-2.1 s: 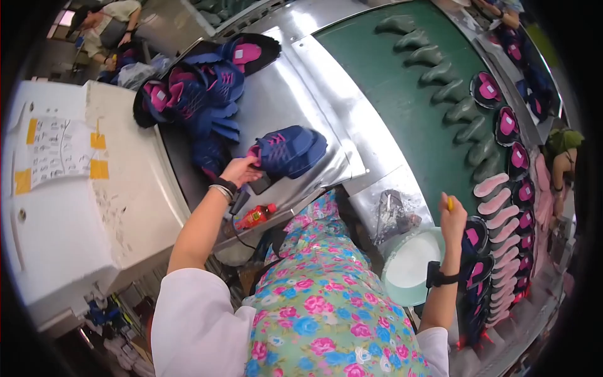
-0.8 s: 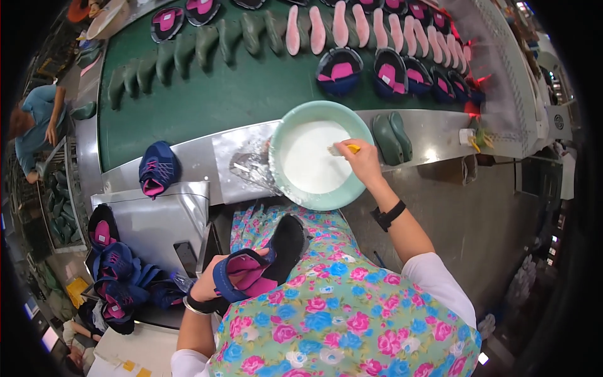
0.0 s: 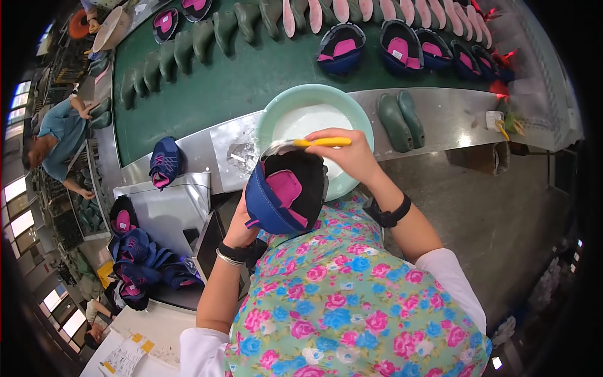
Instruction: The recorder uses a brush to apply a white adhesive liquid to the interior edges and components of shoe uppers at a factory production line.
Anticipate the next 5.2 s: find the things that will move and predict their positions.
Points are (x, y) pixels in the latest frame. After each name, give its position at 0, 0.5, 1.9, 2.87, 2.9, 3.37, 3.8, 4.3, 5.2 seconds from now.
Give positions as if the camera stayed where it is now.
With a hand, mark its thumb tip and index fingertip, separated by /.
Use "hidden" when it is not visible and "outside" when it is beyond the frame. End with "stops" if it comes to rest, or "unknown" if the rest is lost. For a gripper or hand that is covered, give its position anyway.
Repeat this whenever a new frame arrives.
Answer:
yellow-handled glue brush: (316, 142) (313, 182) (232, 164) (216, 122) (200, 137) (177, 213) (302, 137) (318, 142) (285, 183)
navy shoe upper with pink lining: (285, 191) (257, 167) (237, 147) (316, 62) stops
navy shoe upper with pink lining: (165, 162) (165, 162) (165, 162) (175, 146) (173, 145) (167, 187) (230, 235) (236, 211) (231, 165)
left hand: (267, 207)/(261, 177) (242, 187)/(225, 161) (208, 179)/(207, 161) (161, 164)/(171, 154) (162, 161)/(176, 151) (178, 214)/(173, 197) (219, 252)/(212, 234) (218, 232)/(220, 224) (219, 192)/(209, 173)
right hand: (313, 149)/(311, 138) (305, 181)/(315, 182) (227, 200)/(224, 171) (216, 127)/(209, 110) (196, 146)/(186, 127) (181, 235)/(165, 211) (289, 134)/(298, 138) (318, 147)/(320, 138) (279, 177)/(289, 184)

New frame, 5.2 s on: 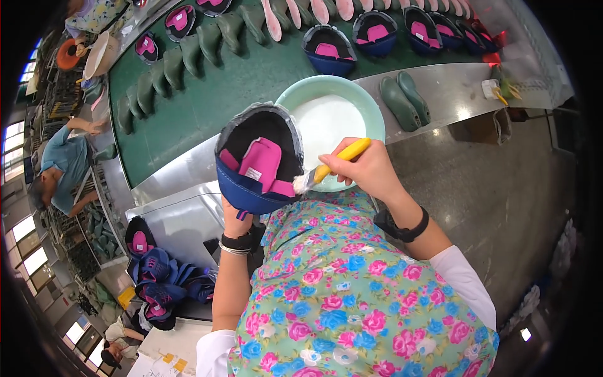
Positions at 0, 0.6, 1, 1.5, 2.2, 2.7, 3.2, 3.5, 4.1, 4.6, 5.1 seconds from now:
yellow-handled glue brush: (332, 164) (300, 120) (244, 169) (279, 152) (300, 107) (293, 65) (311, 35) (262, 57) (165, 195) (237, 201) (352, 111)
navy shoe upper with pink lining: (259, 160) (252, 182) (287, 196) (291, 193) (252, 143) (270, 59) (323, 44) (317, 47) (328, 46) stops
navy shoe upper with pink lining: hidden hidden hidden hidden hidden hidden (155, 296) (150, 293) (155, 222) (199, 210) (267, 254)
left hand: (251, 190)/(237, 170) (231, 189)/(242, 176) (268, 202)/(281, 199) (273, 194)/(286, 190) (233, 172)/(231, 152) (197, 192)/(183, 182) (205, 314)/(203, 317) (166, 290)/(155, 298) (188, 238)/(184, 236) (217, 217)/(174, 191) (269, 259)/(266, 231)
right hand: (326, 158)/(335, 165) (297, 124)/(298, 117) (250, 179)/(246, 170) (284, 159)/(280, 153) (277, 129)/(277, 117) (292, 78)/(287, 70) (310, 39)/(305, 33) (255, 61)/(257, 56) (170, 232)/(174, 212) (247, 236)/(242, 203) (343, 107)/(351, 111)

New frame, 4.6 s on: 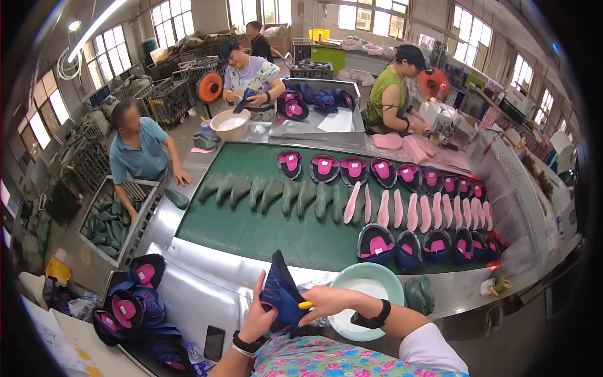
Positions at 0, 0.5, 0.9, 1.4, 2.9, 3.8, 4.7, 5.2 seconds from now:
yellow-handled glue brush: (307, 304) (385, 288) (371, 304) (362, 298) (309, 292) (335, 255) (368, 230) (318, 246)
navy shoe upper with pink lining: (282, 295) (303, 344) (294, 348) (323, 331) (307, 327) (316, 239) (379, 242) (378, 240)
left hand: (278, 308)/(262, 274) (301, 350)/(307, 333) (286, 356)/(279, 336) (317, 327)/(313, 311) (294, 314)/(308, 314) (304, 268)/(290, 245) (155, 337)/(145, 331) (189, 323)/(185, 320)
right hand: (302, 327)/(305, 308) (381, 283)/(383, 288) (368, 305)/(370, 301) (363, 303)/(361, 295) (311, 300)/(304, 292) (331, 267)/(330, 255) (360, 229)/(367, 233) (308, 246)/(319, 250)

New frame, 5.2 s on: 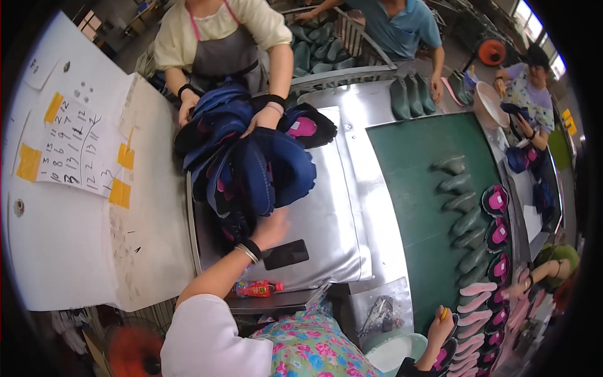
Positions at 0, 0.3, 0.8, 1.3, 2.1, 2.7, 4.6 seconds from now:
yellow-handled glue brush: (444, 314) (437, 295) (433, 303) (418, 308) (390, 309) (407, 372) (409, 374)
navy shoe upper with pink lining: hidden hidden (316, 246) (323, 226) (416, 289) outside (395, 352)
left hand: (289, 223)/(287, 212) (311, 265)/(315, 250) (253, 262)/(251, 255) (308, 228)/(301, 223) (377, 286)/(399, 246) (338, 372)/(349, 365) (372, 334)/(380, 320)
right hand: (442, 305)/(439, 315) (435, 287)/(437, 298) (429, 298)/(428, 304) (411, 303)/(414, 310) (378, 313)/(387, 299) (412, 370)/(407, 368) (409, 374)/(407, 373)

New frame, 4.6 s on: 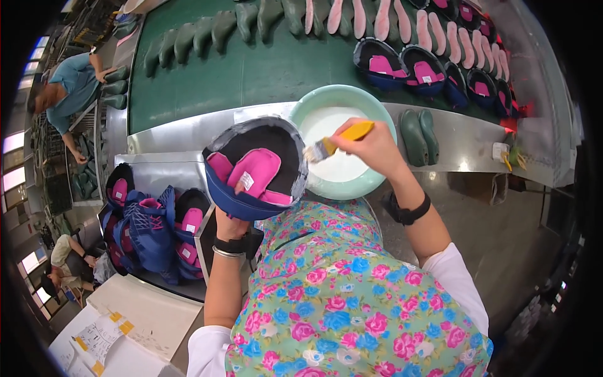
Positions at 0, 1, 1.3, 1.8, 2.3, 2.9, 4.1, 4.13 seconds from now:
yellow-handled glue brush: (339, 140) (318, 130) (260, 142) (332, 74) (252, 89) (176, 176) (365, 143) (363, 144)
navy shoe upper with pink lining: (255, 170) (249, 186) (212, 142) (315, 55) (364, 62) stops
navy shoe upper with pink lining: (192, 214) (192, 214) (192, 214) (197, 215) (146, 176) (145, 166) (259, 255) (259, 253)
left hand: (241, 186)/(233, 170) (240, 178)/(250, 163) (234, 159)/(208, 130) (190, 212)/(172, 204) (133, 188)/(130, 180) (156, 193)/(138, 166) (241, 276)/(241, 249) (241, 274)/(239, 238)
right hand: (332, 144)/(338, 143) (310, 112)/(315, 123) (249, 175)/(250, 148) (326, 82)/(324, 73) (241, 96)/(240, 91) (177, 194)/(162, 179) (358, 138)/(361, 137) (357, 143)/(360, 140)

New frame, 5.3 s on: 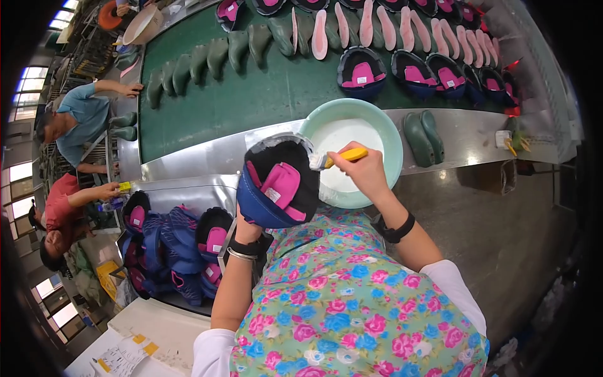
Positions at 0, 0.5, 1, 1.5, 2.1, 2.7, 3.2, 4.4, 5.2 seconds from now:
yellow-handled glue brush: (339, 157) (329, 173) (257, 173) (307, 149) (271, 114) (313, 83) (202, 212) (353, 157) (345, 146)
navy shoe upper with pink lining: (279, 184) (262, 165) (266, 201) (287, 201) (257, 102) (326, 79) (335, 78) stops
navy shoe upper with pink lining: (215, 233) (215, 233) (215, 233) (215, 233) (215, 233) (220, 236) (166, 214) (277, 247) (298, 191)
left hand: (268, 197)/(254, 174) (252, 187)/(249, 174) (237, 195)/(252, 190) (256, 200)/(263, 190) (259, 134)/(227, 111) (213, 245)/(206, 250) (169, 240)/(158, 232) (268, 262)/(269, 252) (284, 200)/(276, 181)
right hand: (332, 156)/(340, 158) (322, 172)/(330, 173) (261, 177)/(251, 167) (301, 145)/(310, 150) (269, 136)/(264, 115) (319, 91)/(311, 79) (198, 222)/(190, 214) (349, 159)/(352, 154) (344, 149)/(345, 144)

